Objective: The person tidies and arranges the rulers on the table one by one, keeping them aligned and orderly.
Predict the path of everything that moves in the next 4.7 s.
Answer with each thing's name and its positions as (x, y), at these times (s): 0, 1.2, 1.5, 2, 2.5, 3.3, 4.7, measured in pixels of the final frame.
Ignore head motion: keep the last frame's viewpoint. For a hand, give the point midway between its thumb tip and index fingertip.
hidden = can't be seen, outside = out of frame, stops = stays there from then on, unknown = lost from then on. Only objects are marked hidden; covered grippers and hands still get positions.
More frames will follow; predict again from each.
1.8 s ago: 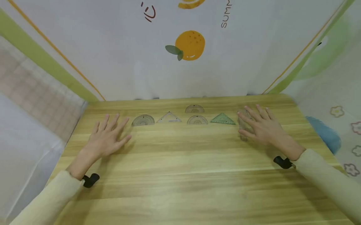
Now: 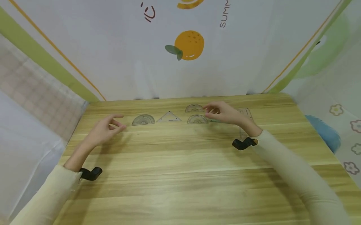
left hand: (121, 121) (122, 121) (124, 120) (128, 121) (128, 120) (128, 120) (130, 122)
right hand: (201, 112) (174, 115) (167, 116) (157, 117) (151, 117) (147, 118) (147, 119)

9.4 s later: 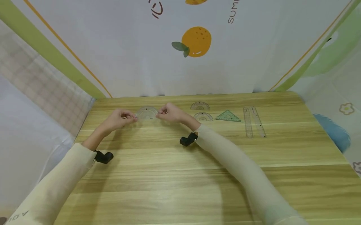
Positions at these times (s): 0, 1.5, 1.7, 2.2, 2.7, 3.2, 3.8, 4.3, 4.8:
gray tinted protractor: (147, 113) (155, 116) (156, 118) (159, 124) (159, 130) (158, 132) (158, 136) (157, 139) (154, 140)
left hand: (134, 120) (140, 124) (141, 126) (144, 131) (144, 136) (142, 140) (142, 143) (141, 145) (139, 146)
right hand: (158, 117) (168, 121) (169, 122) (172, 128) (170, 136) (170, 139) (167, 142) (166, 145) (165, 146)

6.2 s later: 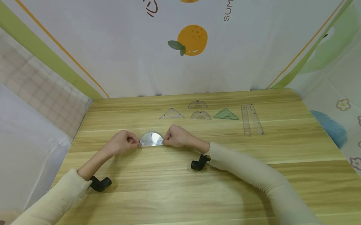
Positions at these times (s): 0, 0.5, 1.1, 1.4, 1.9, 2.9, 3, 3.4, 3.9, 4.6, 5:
left hand: (137, 146) (137, 148) (136, 148) (136, 148) (137, 149) (136, 147) (136, 146) (140, 141) (150, 138) (160, 133) (165, 129)
right hand: (163, 146) (163, 146) (163, 147) (163, 146) (165, 146) (164, 147) (164, 147) (167, 141) (170, 138) (180, 132) (186, 127)

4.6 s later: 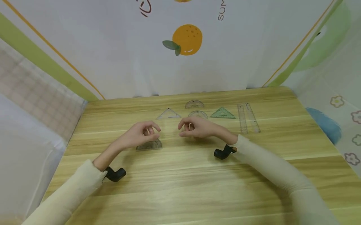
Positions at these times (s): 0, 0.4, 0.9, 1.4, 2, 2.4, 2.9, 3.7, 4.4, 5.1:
left hand: (156, 134) (162, 130) (166, 126) (170, 121) (174, 120) (176, 120) (178, 119) (181, 119) (183, 119) (186, 119)
right hand: (177, 133) (183, 127) (190, 120) (196, 116) (201, 115) stops

